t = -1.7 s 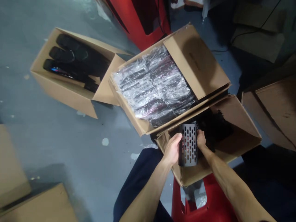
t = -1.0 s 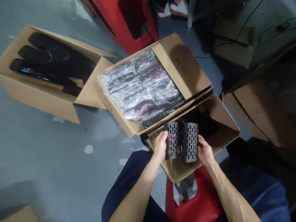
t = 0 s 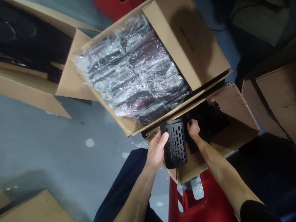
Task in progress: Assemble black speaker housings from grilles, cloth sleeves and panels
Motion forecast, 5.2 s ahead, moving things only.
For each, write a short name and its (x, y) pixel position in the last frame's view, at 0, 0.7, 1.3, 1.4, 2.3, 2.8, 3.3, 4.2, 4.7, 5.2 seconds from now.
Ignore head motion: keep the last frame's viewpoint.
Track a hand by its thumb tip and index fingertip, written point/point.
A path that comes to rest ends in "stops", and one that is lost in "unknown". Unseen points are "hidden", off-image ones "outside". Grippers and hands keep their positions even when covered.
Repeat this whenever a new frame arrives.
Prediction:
stack of black perforated grilles: (174, 144) (172, 150) (168, 165) (163, 164) (137, 163) (151, 170) (139, 167) (162, 184) (152, 177) (148, 171)
black perforated grille: hidden hidden hidden hidden (173, 135) (171, 169) hidden hidden hidden hidden
black perforated grille: hidden hidden hidden hidden hidden hidden (177, 136) (176, 187) hidden hidden
left hand: (169, 132)/(171, 127) (169, 135)/(171, 133) (156, 149)/(165, 147) (158, 154)/(162, 147) (130, 158)/(135, 148) (143, 168)/(150, 151) (122, 162)/(131, 147) (163, 170)/(167, 157) (148, 170)/(154, 151) (143, 163)/(150, 145)
right hand: (188, 124)/(188, 122) (212, 133)/(208, 129) (179, 149)/(178, 145) (175, 150)/(175, 146) (180, 134)/(180, 134) (184, 176)/(182, 169) (186, 133)/(187, 133) (186, 164)/(182, 158) (179, 134)/(180, 135) unknown

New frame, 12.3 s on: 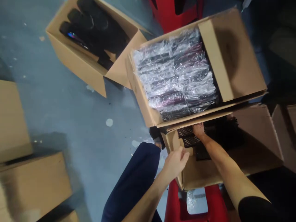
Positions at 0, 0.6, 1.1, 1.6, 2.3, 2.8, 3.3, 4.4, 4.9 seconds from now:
stack of black perforated grilles: (186, 131) (185, 144) (173, 145) (185, 159) (179, 157) (187, 147) (179, 166) (196, 181) (192, 176)
black perforated grille: hidden hidden hidden hidden (200, 147) (198, 190) hidden hidden hidden
left hand: (187, 154)/(187, 155) (183, 147)/(183, 143) (169, 140)/(169, 139) (185, 150)/(181, 147) (181, 146)/(177, 144) (176, 156)/(184, 144) (171, 148)/(175, 142) (189, 156)/(191, 151) (190, 161)/(190, 146)
right hand: (191, 128)/(189, 125) (185, 150)/(186, 156) (189, 143)/(188, 143) (195, 154)/(190, 157) (203, 146)/(203, 147) (196, 210)/(191, 216) (186, 178)/(187, 182) (207, 186)/(202, 167) (205, 157)/(202, 150)

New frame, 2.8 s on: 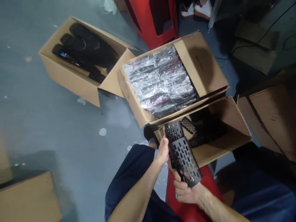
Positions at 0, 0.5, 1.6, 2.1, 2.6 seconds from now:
stack of black perforated grilles: (174, 133) (169, 148) (183, 157) (180, 153) (179, 150)
left hand: (165, 137)/(173, 133) (161, 134)/(165, 131) (175, 137)/(179, 137) (177, 141)/(177, 134) (171, 136)/(173, 134)
right hand: (183, 173)/(181, 181) (178, 161)/(179, 165) (191, 156)/(189, 147) (191, 141)/(190, 138) (200, 132)/(202, 132)

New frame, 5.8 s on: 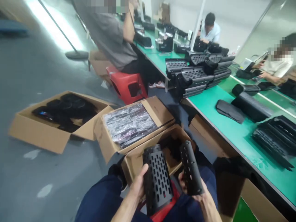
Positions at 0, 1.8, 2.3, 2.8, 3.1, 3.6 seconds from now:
stack of black perforated grilles: (157, 179) (238, 201) (257, 205) (283, 151) (279, 148) (269, 139)
left hand: (152, 163)/(155, 161) (240, 213)/(232, 190) (254, 209)/(243, 186) (287, 154)/(280, 152) (282, 155)/(269, 150) (195, 171)/(192, 174)
right hand: (189, 173)/(185, 172) (244, 219)/(242, 197) outside/(270, 198) (293, 150)/(282, 136) (291, 148)/(281, 134) unknown

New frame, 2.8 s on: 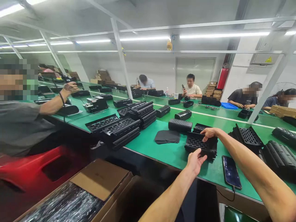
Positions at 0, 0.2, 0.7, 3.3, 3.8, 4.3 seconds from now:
stack of black perforated grilles: (201, 146) (200, 145) (188, 143) hidden hidden hidden
left hand: (201, 147)/(199, 148) (200, 150)/(195, 150) outside unknown

